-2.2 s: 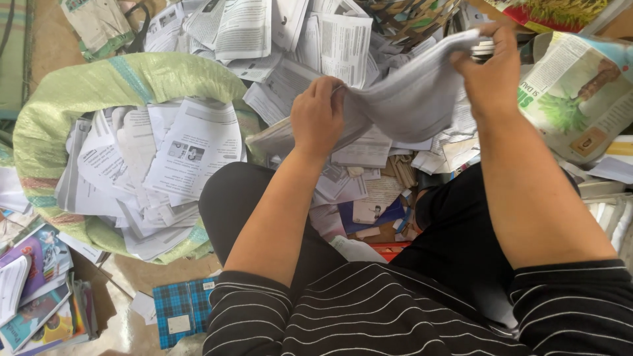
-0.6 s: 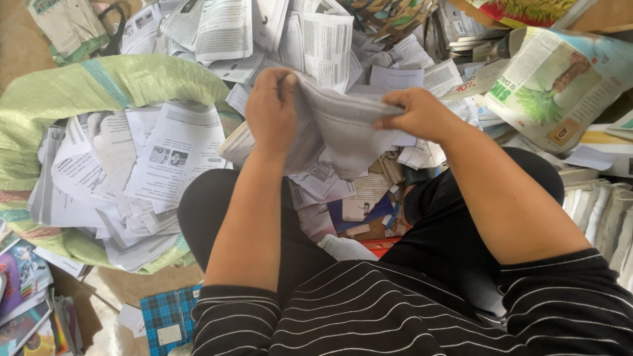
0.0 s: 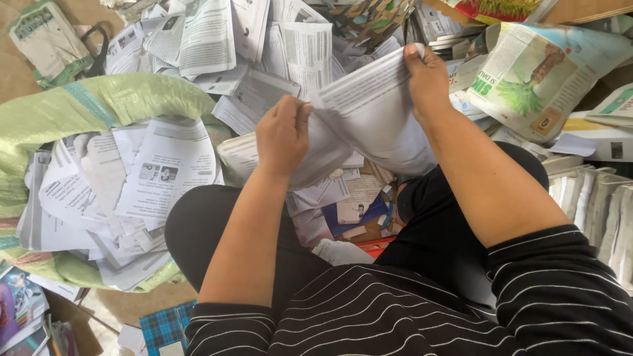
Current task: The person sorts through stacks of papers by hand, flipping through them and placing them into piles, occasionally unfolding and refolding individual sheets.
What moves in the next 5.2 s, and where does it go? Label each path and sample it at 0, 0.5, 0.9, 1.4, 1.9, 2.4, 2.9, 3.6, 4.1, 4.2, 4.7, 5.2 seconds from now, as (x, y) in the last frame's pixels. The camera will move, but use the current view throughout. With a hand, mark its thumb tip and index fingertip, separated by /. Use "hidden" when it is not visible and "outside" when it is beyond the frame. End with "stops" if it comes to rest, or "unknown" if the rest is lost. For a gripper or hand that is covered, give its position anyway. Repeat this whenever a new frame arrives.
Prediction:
printed paper booklet: (316, 148) (305, 149) (298, 143) (299, 149) (282, 160) (317, 189) stops
bundle of printed pages: (381, 109) (385, 106) (396, 91) (441, 69) (496, 51) (360, 122) (357, 125) (367, 92) (351, 88) (347, 98) (350, 108) (354, 108)
left hand: (310, 104)/(302, 110) (319, 106)/(311, 112) (302, 102)/(295, 107) (262, 106)/(261, 109) (318, 106)/(298, 87) (360, 137)/(351, 109) (365, 141)/(353, 111) (323, 113)/(303, 85) (333, 112)/(330, 85) (348, 117)/(336, 90) (359, 127)/(340, 96) (354, 123)/(343, 98)
right hand: (409, 45)/(400, 53) (416, 36)/(407, 42) (440, 23)/(431, 30) outside outside (353, 122)/(343, 102) (358, 119)/(348, 108) (428, 45)/(426, 44) (395, 69)/(397, 73) (369, 91)/(367, 91) (357, 109)/(354, 99) (361, 105)/(359, 102)

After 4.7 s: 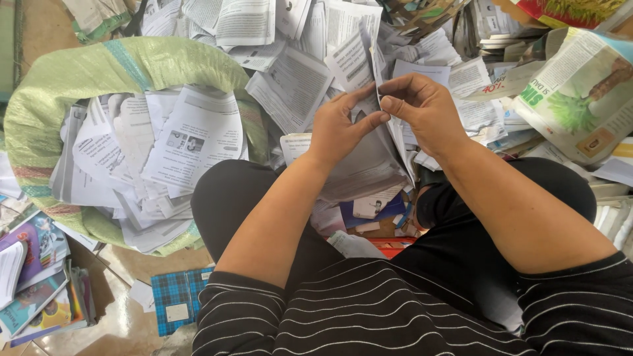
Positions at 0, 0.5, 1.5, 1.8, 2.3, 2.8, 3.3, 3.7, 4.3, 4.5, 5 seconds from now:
bundle of printed pages: (381, 99) (384, 99) (379, 87) (394, 105) (381, 112) (383, 113) (380, 97) (388, 80) (380, 111) (379, 115) (378, 117)
left hand: (387, 119)/(372, 85) (382, 115)/(374, 87) (309, 78)/(310, 79) (367, 101)/(362, 94) (375, 104)/(367, 91) (373, 106)/(371, 93) (357, 97)/(354, 91) (278, 68)/(286, 66) (362, 98)/(360, 89) (366, 101)/(363, 91) (372, 107)/(364, 91)
right hand: (388, 100)/(386, 90) (392, 97)/(390, 93) (568, 12)/(576, 12) (420, 61)/(421, 41) (381, 93)/(379, 83) (377, 96)/(379, 86) (403, 80)/(403, 79) (544, 18)/(537, 13) (390, 85)/(379, 80) (373, 96)/(376, 88) (375, 98)/(375, 88)

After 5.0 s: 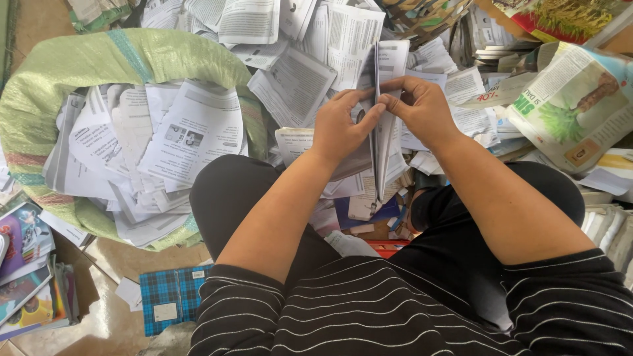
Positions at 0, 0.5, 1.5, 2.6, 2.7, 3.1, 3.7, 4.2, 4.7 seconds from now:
printed paper booklet: (341, 163) (341, 163) (341, 163) (341, 163) (341, 163) (289, 139) (303, 125) (368, 123) (413, 77)
bundle of printed pages: (384, 119) (379, 104) (339, 84) (327, 65) (318, 50) (298, 1) (244, 12) stops
left hand: (378, 109)/(371, 92) (354, 95)/(351, 89) (304, 82)/(303, 71) (325, 82)/(306, 49) (325, 79)/(306, 50) (343, 81)/(340, 71) (312, 65)/(323, 63) (289, 67)/(315, 53) (337, 69)/(351, 58)
right hand: (380, 100)/(381, 90) (403, 87)/(401, 83) (497, 50)/(504, 51) (339, 46)/(342, 39) (327, 22)/(331, 11) outside (310, 15)/(311, 8) (395, 91)/(389, 82) (498, 39)/(493, 13)

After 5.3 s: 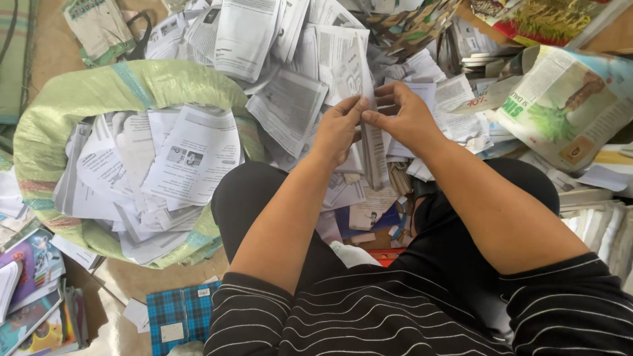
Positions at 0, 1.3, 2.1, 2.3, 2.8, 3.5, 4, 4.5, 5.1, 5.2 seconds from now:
printed paper booklet: (366, 114) (371, 114) (384, 114) (389, 107) (391, 86) (406, 97) (393, 114) (383, 118) (406, 92) (408, 93)
left hand: (363, 100)/(370, 97) (371, 101)/(374, 109) (371, 104)/(376, 109) (365, 102)/(368, 105) (274, 84)/(281, 86) (306, 88)/(310, 87) (276, 89)/(292, 90) (289, 85)/(296, 94) (293, 82)/(291, 80) (295, 79)/(296, 82)
right hand: (366, 116)/(377, 94) (378, 119)/(379, 96) (393, 105)/(390, 93) (406, 92)/(405, 84) (505, 54)/(501, 49) (530, 41)/(521, 40) (510, 55)/(500, 57) (501, 53)/(491, 54) (543, 34)/(528, 29) (550, 33)/(533, 29)

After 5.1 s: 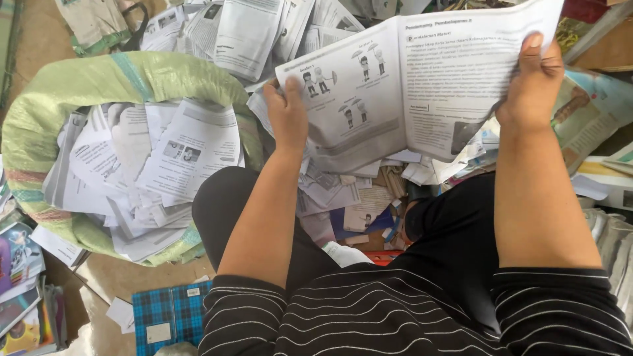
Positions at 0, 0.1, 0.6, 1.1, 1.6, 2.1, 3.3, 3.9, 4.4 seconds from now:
printed paper booklet: (404, 91) (405, 92) (388, 109) (293, 79) (361, 120) (371, 123) (372, 127) (378, 116) (379, 118)
left hand: (290, 80)/(288, 78) (292, 76)/(292, 80) (262, 80)/(272, 90) (203, 91)/(216, 87) (331, 89)/(336, 92) (372, 123)/(369, 93) (374, 125)/(369, 92) (359, 111)/(359, 93) (342, 99)/(339, 83)
right hand: (536, 36)/(521, 31) (543, 35)/(526, 30) (503, 55)/(500, 51) (586, 72)/(593, 65) (377, 107)/(371, 100) (377, 113)/(377, 101) (381, 114)/(381, 101) (399, 97)/(397, 82) (415, 84)/(426, 44)

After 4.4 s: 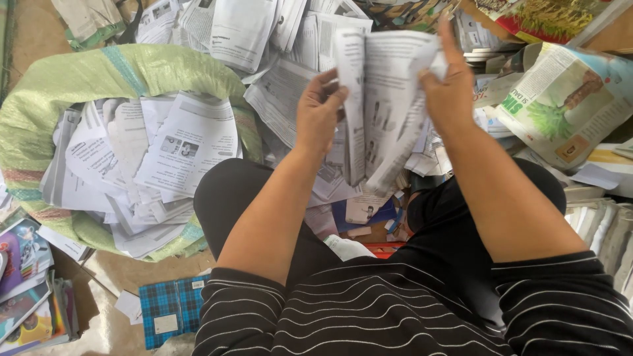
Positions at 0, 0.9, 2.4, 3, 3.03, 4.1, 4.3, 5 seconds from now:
printed paper booklet: (381, 109) (385, 124) (413, 118) (372, 119) (372, 119) (358, 141) (363, 139) (329, 109)
left hand: (343, 89)/(339, 71) (372, 109)/(373, 85) (368, 115)/(359, 102) (338, 91)/(333, 89) (335, 89)/(330, 89) (361, 110)/(354, 107) (365, 111)/(358, 108) (271, 65)/(265, 69)
right hand: (419, 73)/(431, 30) (379, 99)/(381, 82) (501, 86)/(506, 76) (459, 80)/(455, 65) (454, 86)/(452, 67) (382, 128)/(383, 107) (381, 114)/(384, 111) (527, 52)/(525, 48)

